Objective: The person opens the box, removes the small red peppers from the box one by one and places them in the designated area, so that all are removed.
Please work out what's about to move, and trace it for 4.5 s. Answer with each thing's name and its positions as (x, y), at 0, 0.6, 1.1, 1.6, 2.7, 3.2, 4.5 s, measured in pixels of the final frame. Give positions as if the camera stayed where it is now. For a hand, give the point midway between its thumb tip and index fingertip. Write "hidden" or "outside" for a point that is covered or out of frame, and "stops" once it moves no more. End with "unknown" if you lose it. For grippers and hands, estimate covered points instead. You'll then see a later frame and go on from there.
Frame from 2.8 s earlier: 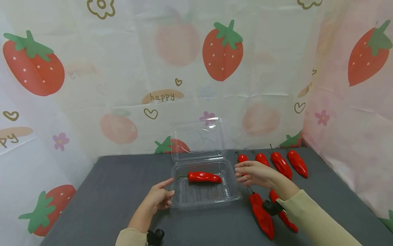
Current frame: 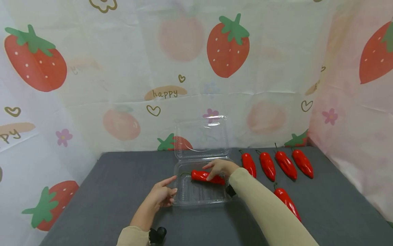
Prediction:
small red pepper: (208, 178) (208, 179) (210, 177) (206, 170) (222, 166) (229, 167) (256, 169)
right hand: (202, 171) (202, 173) (204, 172) (201, 165) (216, 161) (223, 162) (248, 162)

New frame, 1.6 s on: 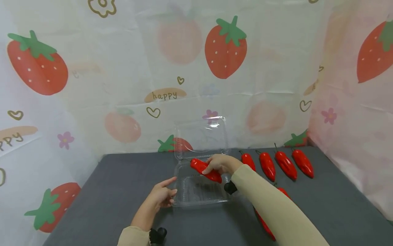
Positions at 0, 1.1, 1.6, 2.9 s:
small red pepper: (206, 170) (221, 166) (228, 167) (255, 169)
right hand: (201, 166) (216, 162) (222, 163) (247, 162)

